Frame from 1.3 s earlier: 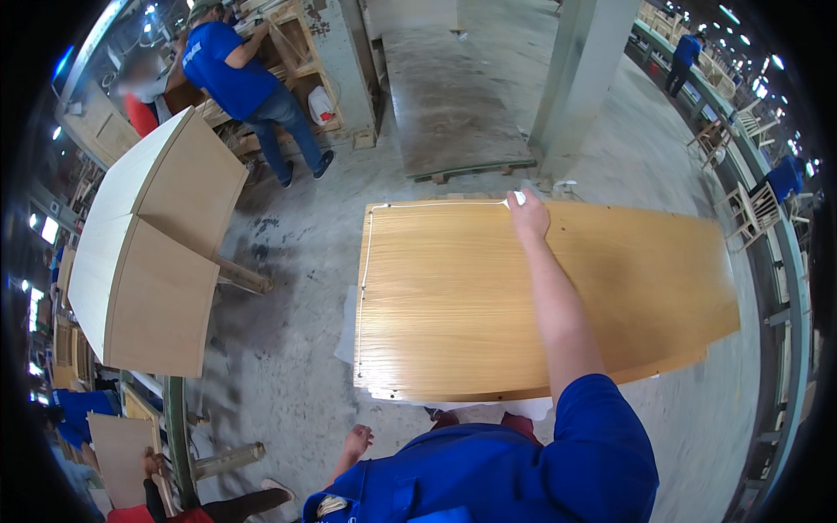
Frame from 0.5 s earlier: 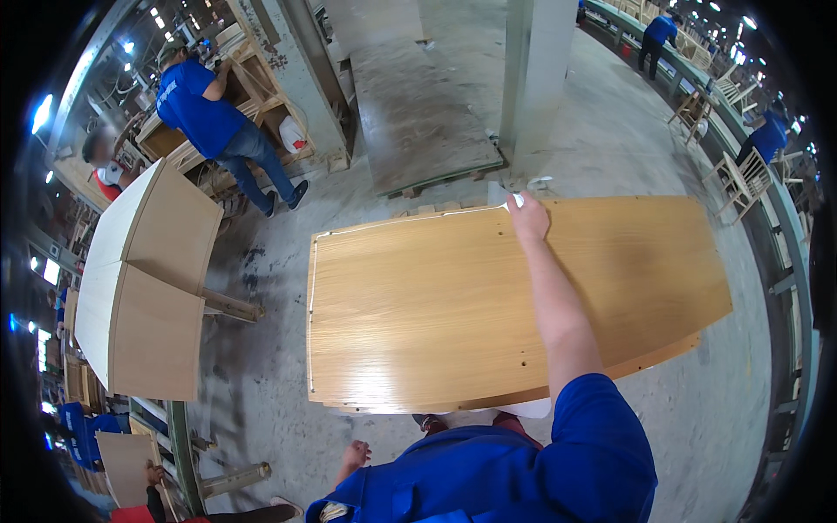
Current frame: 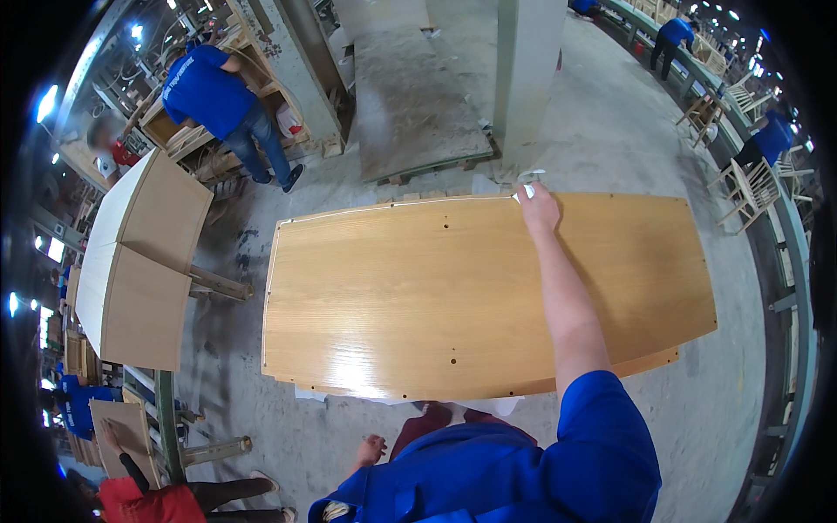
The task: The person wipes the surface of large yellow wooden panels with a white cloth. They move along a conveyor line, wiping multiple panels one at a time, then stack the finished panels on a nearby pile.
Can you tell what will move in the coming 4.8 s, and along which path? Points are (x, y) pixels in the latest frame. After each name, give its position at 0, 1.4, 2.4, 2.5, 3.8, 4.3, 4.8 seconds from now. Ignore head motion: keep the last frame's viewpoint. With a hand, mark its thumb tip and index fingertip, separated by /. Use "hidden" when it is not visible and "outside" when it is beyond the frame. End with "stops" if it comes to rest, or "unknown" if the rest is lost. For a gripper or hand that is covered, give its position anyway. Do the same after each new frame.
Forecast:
small white glue bag: (526, 192) (611, 192) (677, 198) (678, 199) (688, 207) (700, 242) (703, 254)
left hand: (384, 436)/(385, 437) (516, 413)/(509, 412) (545, 358)/(546, 346) (544, 358)/(546, 346) (543, 358)/(544, 348) (543, 355)/(545, 344) (544, 352)/(546, 340)
right hand: (519, 186)/(530, 183) (608, 186)/(612, 188) (676, 191)/(678, 197) (676, 192)/(678, 198) (688, 202)/(691, 203) (698, 236)/(701, 236) (702, 250)/(705, 248)

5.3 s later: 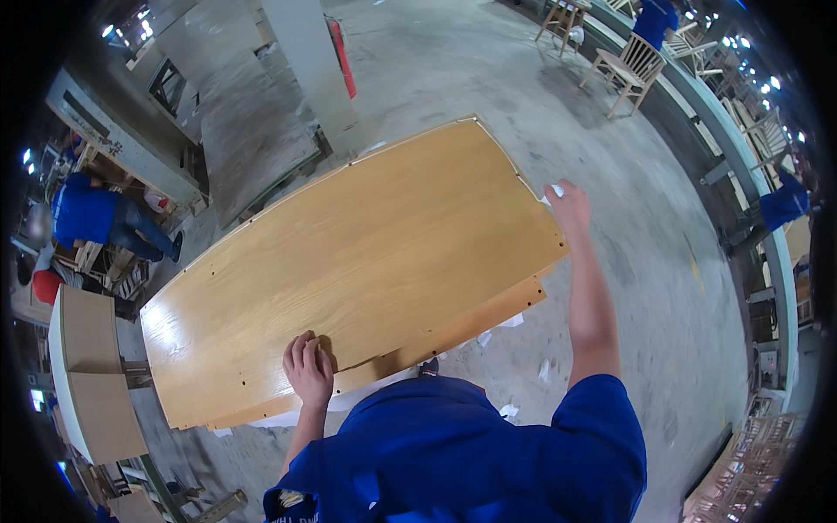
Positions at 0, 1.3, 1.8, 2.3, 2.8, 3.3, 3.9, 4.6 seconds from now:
small white glue bag: (553, 194) (418, 262) (253, 357) (253, 357) (243, 317) (227, 249) (227, 240) (212, 494)
left hand: (320, 351)/(315, 342) (325, 423)/(322, 418) outside (358, 521)/(361, 520) (338, 503)/(343, 503) (333, 494)/(337, 493) (319, 486)/(325, 486) outside/(312, 519)
right hand: (546, 187)/(555, 188) (422, 262)/(411, 261) (241, 358)/(253, 347) (239, 362)/(252, 349) (230, 321)/(243, 310) (214, 251)/(229, 244) (215, 239)/(230, 233) (201, 484)/(208, 498)

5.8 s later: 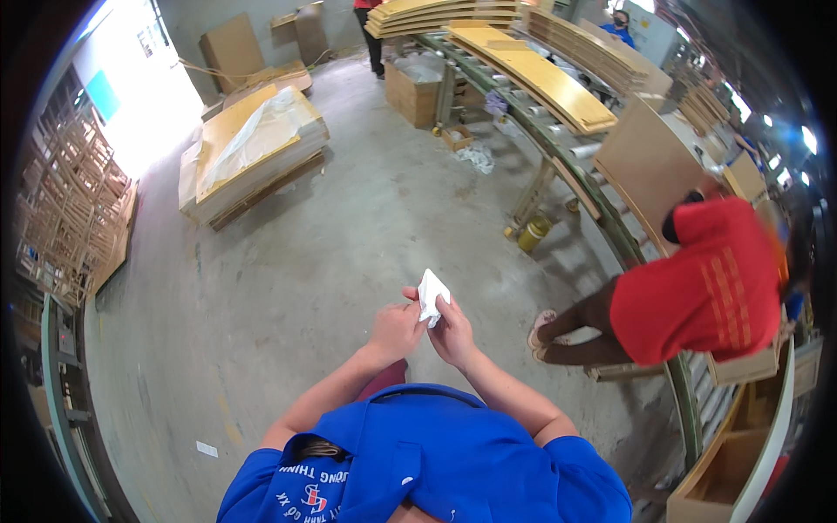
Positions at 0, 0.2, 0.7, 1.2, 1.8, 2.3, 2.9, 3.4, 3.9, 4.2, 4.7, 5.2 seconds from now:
small white glue bag: (432, 295) (409, 227) (470, 131) (510, 88) (518, 69) (565, 96) (612, 133) (617, 131) (610, 127) (600, 126) (583, 133) (616, 127)
left hand: (428, 320)/(421, 310) (409, 251)/(400, 248) (454, 136)/(461, 146) (500, 88)/(504, 95) (510, 71)/(510, 75) (545, 80)/(544, 84) (536, 83)/(541, 80) stops
right hand: (442, 294)/(421, 281) (416, 220)/(399, 212) (475, 132)/(461, 123) (517, 89)/(503, 83) (522, 68)/(519, 66) (569, 96)/(570, 96) (616, 132)/(616, 134) (620, 127)/(621, 134) (610, 124)/(610, 130) (600, 123)/(600, 130) (583, 131)/(583, 136) (616, 124)/(617, 127)

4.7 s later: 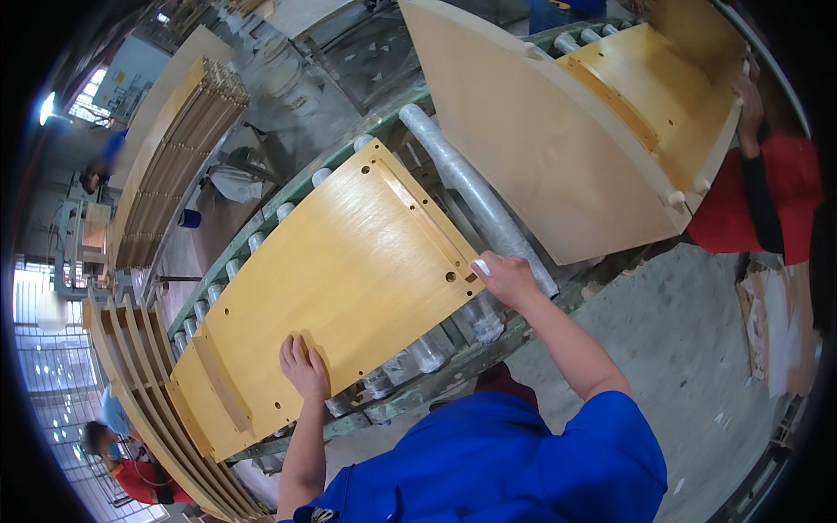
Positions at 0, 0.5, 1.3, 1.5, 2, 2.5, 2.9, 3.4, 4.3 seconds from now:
small white glue bag: (481, 267) (427, 161) (386, 135) (387, 134) (414, 165) (437, 186) (450, 199) (495, 254) (383, 362)
left hand: (312, 352)/(298, 338) (315, 352)/(299, 339) (316, 352)/(299, 339) (316, 352)/(299, 339) (315, 350)/(298, 338) (313, 349)/(297, 337) (313, 348)/(297, 337) (313, 347)/(297, 336) outside
right hand: (475, 266)/(486, 264) (422, 160)/(418, 153) (375, 131)/(393, 129) (375, 131)/(394, 129) (404, 160)/(420, 158) (427, 181)/(443, 179) (439, 195)/(455, 194) (486, 248)/(502, 248) (383, 345)/(363, 365)

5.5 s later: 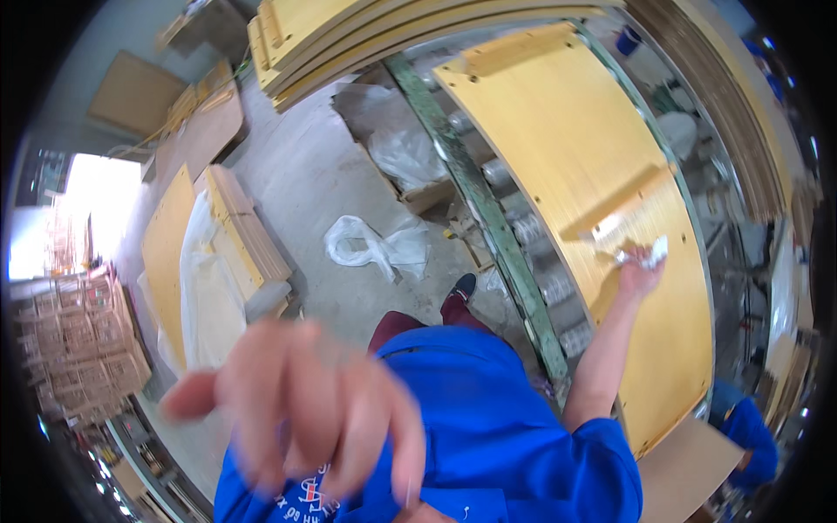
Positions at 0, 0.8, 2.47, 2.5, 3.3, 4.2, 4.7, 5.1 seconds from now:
small white glue bag: (653, 252) hidden (665, 273) (658, 266) (657, 180) (618, 197) (573, 232) (640, 212)
crumpled translucent plastic wrap: (377, 246) (377, 246) (401, 172) (399, 169) hidden (401, 169) stops
left hand: (206, 367)/(292, 447) (366, 268)/(365, 251) (409, 207)/(412, 204) (408, 206)/(410, 202) (523, 123)/(532, 103) (524, 117)/(534, 98) stops
right hand: (665, 254)/(653, 250) (641, 202)/(636, 197) (675, 277)/(668, 265) (671, 272)/(662, 261) (665, 183)/(662, 183) (618, 193)/(618, 202) (577, 231)/(582, 234) (643, 211)/(645, 204)

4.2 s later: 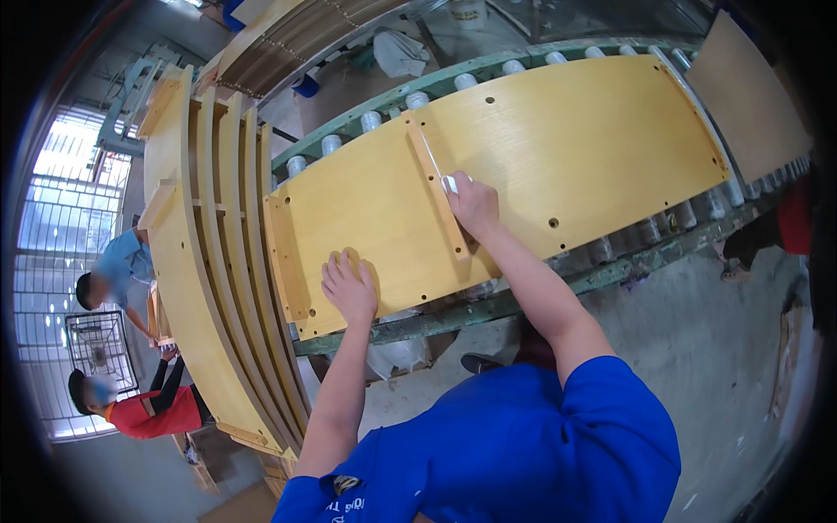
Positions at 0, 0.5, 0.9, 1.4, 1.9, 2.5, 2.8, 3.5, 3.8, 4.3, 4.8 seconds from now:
small white glue bag: (450, 184) (478, 253) (469, 153) (432, 115) (429, 114) (459, 170) (476, 206) (491, 235) (500, 260) (367, 211) (301, 291)
yellow wooden panel with three cleats: (513, 177) (513, 177) (513, 177) (513, 177) (513, 177) (513, 177) (513, 177) (513, 177) (513, 177) (488, 172) (489, 166)
left hand: (361, 266)/(343, 252) (360, 263)/(342, 250) (359, 265)/(342, 252) (363, 267)/(345, 253) (364, 268)/(346, 254) (363, 264)/(345, 251) (362, 262)/(344, 249) (364, 260)/(345, 248) (364, 261)/(345, 250) (387, 255)/(363, 244) (408, 262)/(382, 241)
right hand: (445, 185)/(455, 184) (478, 249)/(481, 243) (468, 150)/(461, 143) (426, 109)/(435, 114) (425, 110)/(435, 115) (454, 162)/(463, 168) (471, 197)/(480, 204) (484, 230)/(496, 234) (495, 252)/(500, 250) (361, 205)/(352, 211) (292, 296)/(298, 284)

